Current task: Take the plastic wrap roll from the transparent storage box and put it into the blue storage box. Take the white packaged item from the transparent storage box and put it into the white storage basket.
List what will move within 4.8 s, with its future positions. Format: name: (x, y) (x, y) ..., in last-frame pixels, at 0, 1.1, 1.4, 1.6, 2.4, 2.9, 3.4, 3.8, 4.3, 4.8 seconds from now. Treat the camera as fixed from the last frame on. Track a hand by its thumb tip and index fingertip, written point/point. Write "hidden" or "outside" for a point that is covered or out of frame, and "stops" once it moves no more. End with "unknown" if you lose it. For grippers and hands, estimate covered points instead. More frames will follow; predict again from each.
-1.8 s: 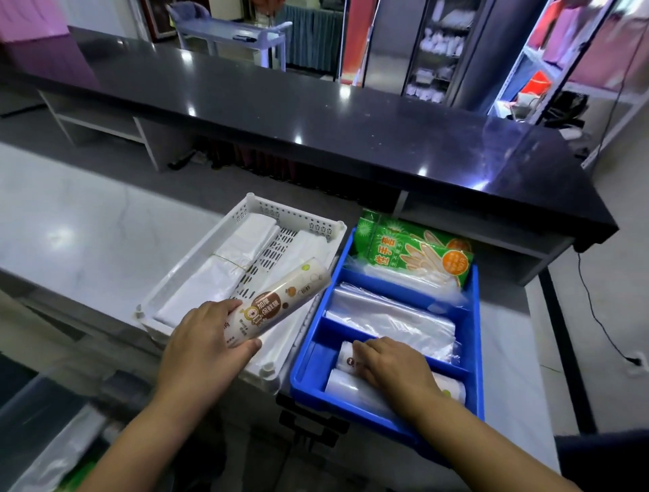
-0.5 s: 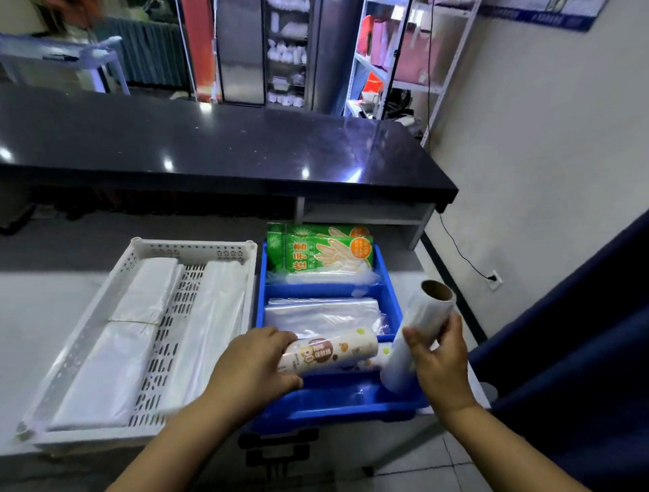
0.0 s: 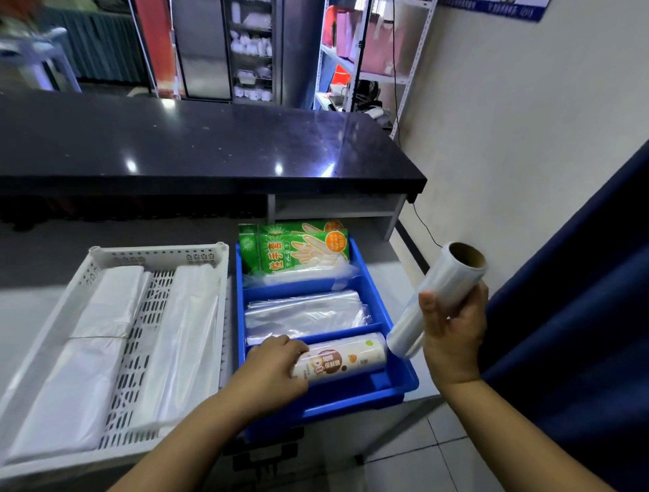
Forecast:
white roll with printed label: (336, 359) (297, 392) (297, 392) (297, 392) hidden hidden hidden hidden hidden hidden
plain plastic wrap roll: (436, 300) (330, 352) (329, 357) (329, 358) (295, 371) stops
left hand: (309, 374)/(313, 342) (223, 353)/(230, 338) (216, 362)/(222, 351) (214, 359)/(221, 350) outside unknown
right hand: (419, 294)/(453, 270) (299, 373)/(289, 326) (296, 377)/(283, 333) (296, 380)/(284, 337) (131, 416)/(109, 401) outside outside outside outside outside

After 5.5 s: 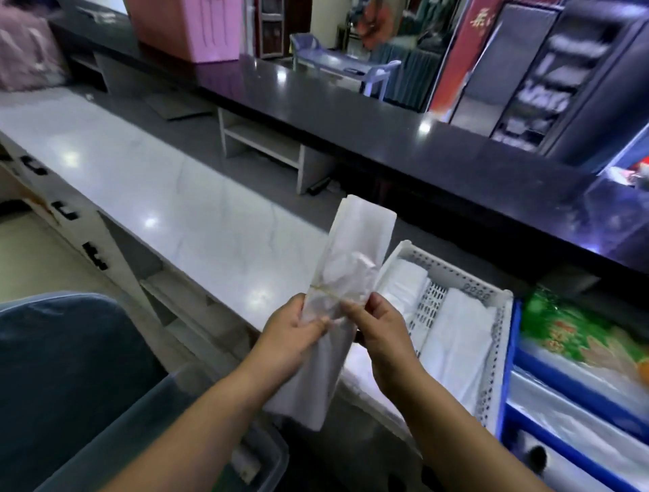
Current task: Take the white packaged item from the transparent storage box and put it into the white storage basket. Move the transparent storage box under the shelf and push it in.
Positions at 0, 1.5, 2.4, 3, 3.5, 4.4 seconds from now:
banded bundle of white plastic bags: (333, 304) (407, 335) (429, 314) stops
transparent storage box: (198, 446) (198, 446) (198, 446) (198, 446) outside outside
left hand: (328, 317)/(330, 307) (401, 351)/(409, 317) (156, 354)/(165, 342) outside outside/(47, 470) outside
right hand: (342, 304)/(336, 300) (444, 348)/(444, 353) (232, 351)/(230, 353) (187, 474)/(188, 470) outside outside

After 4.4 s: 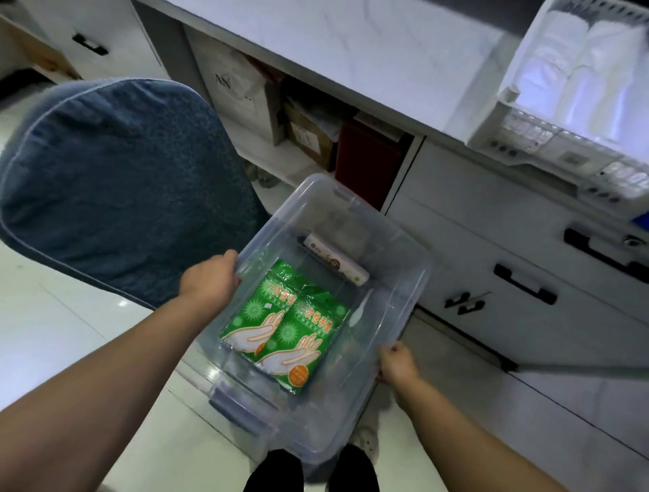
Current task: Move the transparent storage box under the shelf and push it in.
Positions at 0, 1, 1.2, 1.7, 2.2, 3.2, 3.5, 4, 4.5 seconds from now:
transparent storage box: (309, 317) outside outside outside outside outside outside outside outside
left hand: (239, 272)/(230, 264) outside outside outside outside outside outside outside outside
right hand: (382, 348)/(378, 352) outside outside outside outside outside outside outside outside

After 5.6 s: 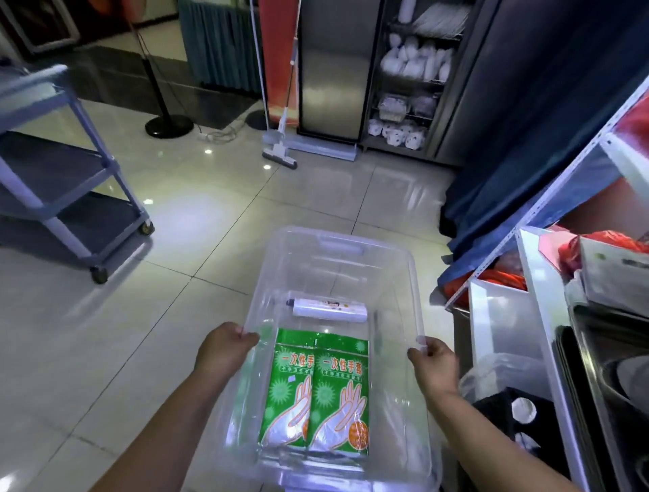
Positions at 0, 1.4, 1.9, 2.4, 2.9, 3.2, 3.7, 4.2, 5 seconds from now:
transparent storage box: (333, 360) (398, 290) (395, 300) stops
transparent box lid: (497, 377) (497, 377) (497, 377) (497, 377) (497, 377) (500, 385) (485, 331) (409, 286) (399, 308)
left hand: (257, 335)/(245, 346) (368, 271)/(368, 271) (365, 286)/(364, 287) (387, 268)/(390, 270) (449, 273)/(454, 276) (449, 280)/(454, 283) (413, 245)/(416, 249) (395, 248)/(403, 245) (387, 260)/(391, 250)
right hand: (412, 351)/(416, 341) (429, 297)/(435, 299) (426, 308)/(430, 308) (452, 300)/(453, 298) (517, 336)/(524, 337) (532, 359)/(525, 376) (460, 302)/(454, 309) (388, 277)/(394, 280) (369, 309)/(374, 315)

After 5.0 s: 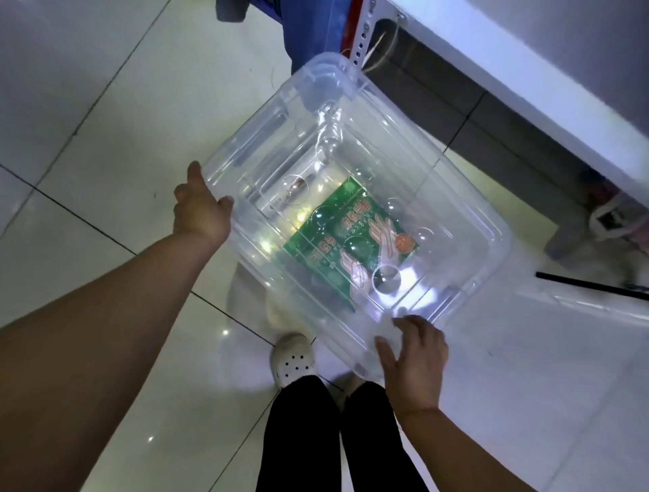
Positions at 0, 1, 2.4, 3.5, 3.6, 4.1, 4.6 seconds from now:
transparent storage box: (347, 233) (382, 215) (398, 217) outside outside outside outside
transparent box lid: (355, 215) (378, 211) (383, 215) outside outside outside outside
left hand: (226, 196)/(190, 163) (269, 193)/(254, 192) (262, 190)/(242, 208) outside outside outside outside
right hand: (380, 335)/(397, 324) (491, 263)/(490, 270) (544, 262)/(548, 266) outside outside outside outside

